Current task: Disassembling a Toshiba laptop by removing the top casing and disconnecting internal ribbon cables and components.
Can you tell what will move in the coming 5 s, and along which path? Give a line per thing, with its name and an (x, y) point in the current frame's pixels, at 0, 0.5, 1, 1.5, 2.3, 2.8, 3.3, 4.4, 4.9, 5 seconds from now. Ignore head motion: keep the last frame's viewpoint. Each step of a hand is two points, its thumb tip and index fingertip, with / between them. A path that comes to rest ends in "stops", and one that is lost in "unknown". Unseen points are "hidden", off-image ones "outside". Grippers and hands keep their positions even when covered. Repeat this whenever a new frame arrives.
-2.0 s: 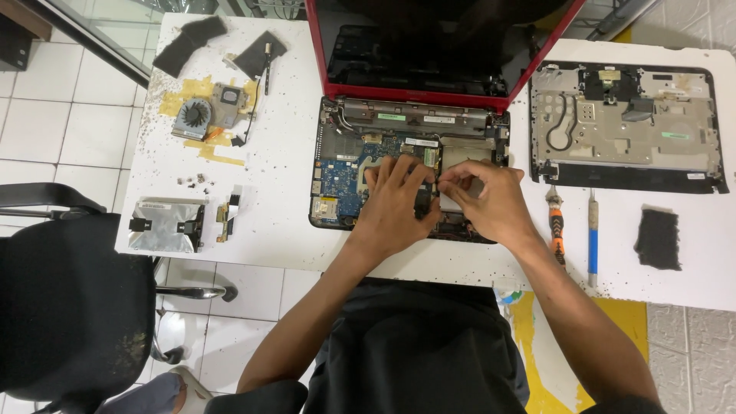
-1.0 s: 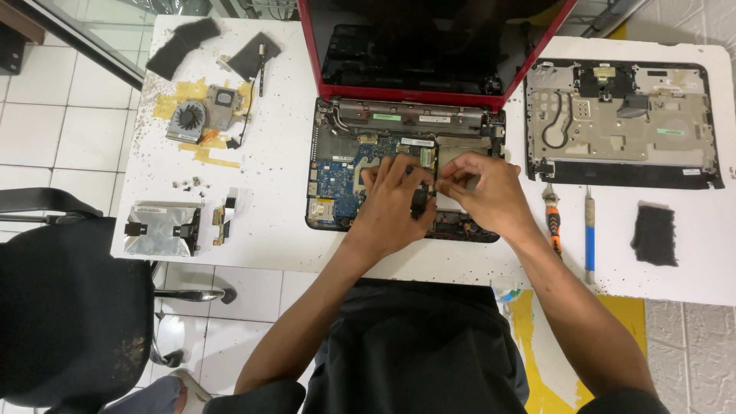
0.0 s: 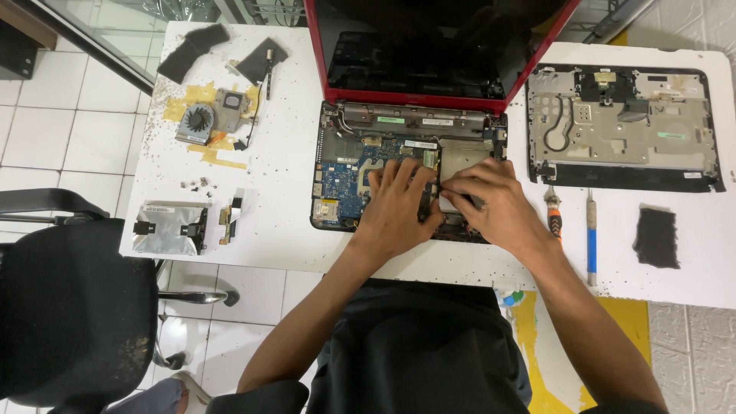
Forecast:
left hand: (432, 203)/(433, 187) (432, 203)/(431, 189) (432, 203)/(431, 189) (433, 203)/(431, 192) (433, 203)/(433, 191) (432, 205)/(432, 190) (407, 186)/(429, 185) (401, 219)/(419, 209) stops
right hand: (446, 194)/(445, 193) (445, 194)/(439, 189) (446, 197)/(441, 192) (445, 195)/(440, 193) (445, 195)/(442, 192) (450, 195)/(442, 195) (499, 193)/(491, 188) (455, 213)/(436, 209) (478, 203)/(456, 199) (493, 202)/(472, 198)

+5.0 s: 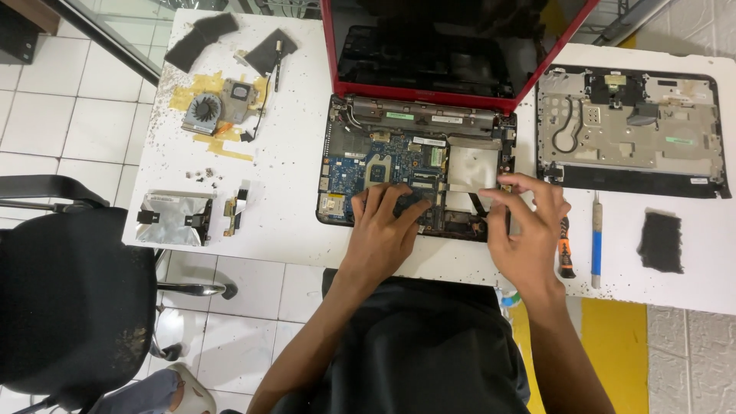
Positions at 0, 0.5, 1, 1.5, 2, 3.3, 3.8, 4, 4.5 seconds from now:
small black cloth: (661, 241) (661, 241) (661, 241) (661, 241) (661, 241) (661, 241) (660, 240) (661, 241) (474, 223)
left hand: (411, 215)/(428, 206) (413, 134)/(416, 114) (402, 126)/(408, 108) (403, 116)/(405, 109) (418, 116)/(425, 109) (413, 197)/(430, 199) (398, 193)/(413, 195) (396, 191)/(410, 193) (359, 183)/(373, 183)
right hand: (502, 201)/(482, 196) (458, 227)/(474, 201) (442, 241)/(457, 213) (443, 241)/(458, 211) (442, 241)/(455, 211) (467, 225)/(480, 209) (667, 246)/(698, 236) (666, 246)/(696, 235) (491, 229)/(469, 214)

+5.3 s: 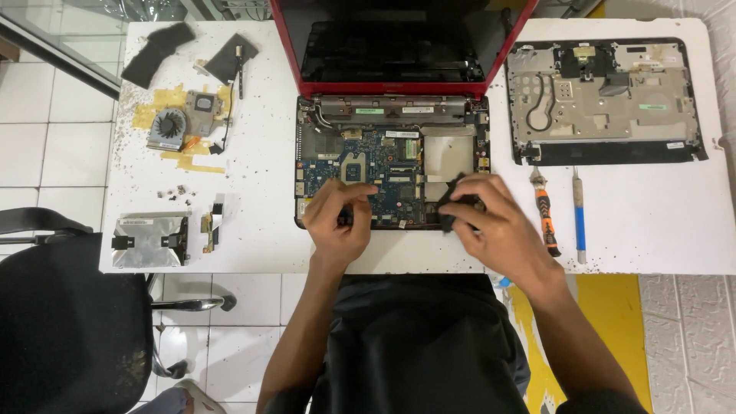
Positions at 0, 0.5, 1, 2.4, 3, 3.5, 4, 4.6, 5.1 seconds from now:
small black cloth: (457, 202) (467, 198) (465, 196) (466, 195) (464, 199) (506, 213) (463, 225) (474, 221) (477, 224)
left hand: (355, 189)/(376, 191) (394, 209)/(411, 214) (396, 221)/(401, 235) (393, 222)/(399, 235) (397, 222)/(400, 235) (405, 233)/(426, 227) stops
right hand: (457, 212)/(444, 215) (473, 200)/(456, 204) (475, 197)/(454, 204) (465, 200)/(449, 209) (463, 209)/(453, 217) (492, 216)/(474, 215) (452, 225)/(446, 221) (457, 221)/(458, 218) (462, 223)/(453, 219)

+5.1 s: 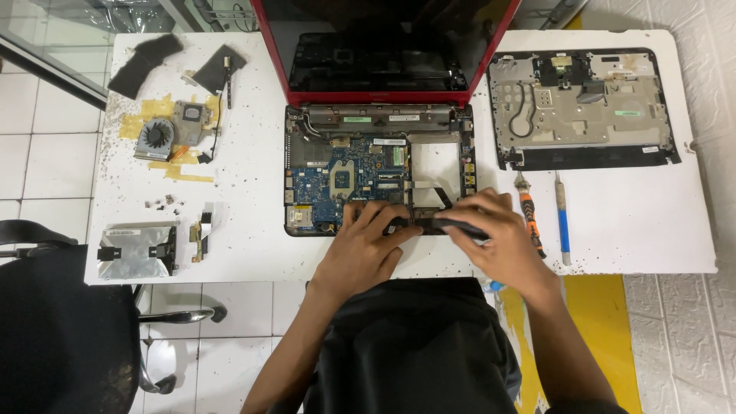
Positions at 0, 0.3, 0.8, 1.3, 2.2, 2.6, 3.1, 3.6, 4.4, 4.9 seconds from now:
small black cloth: (463, 228) (474, 234) (492, 225) (485, 231) (493, 217) (493, 213) (488, 220) (479, 225) (472, 232) (483, 227)
right hand: (450, 227)/(441, 224) (463, 236)/(452, 233) (486, 225)/(474, 220) (477, 240)/(472, 235) (485, 235)/(471, 227) (484, 226)/(475, 218) (480, 231)/(471, 228) (473, 236)/(460, 234) (467, 238)/(459, 235) (477, 233)/(471, 229)

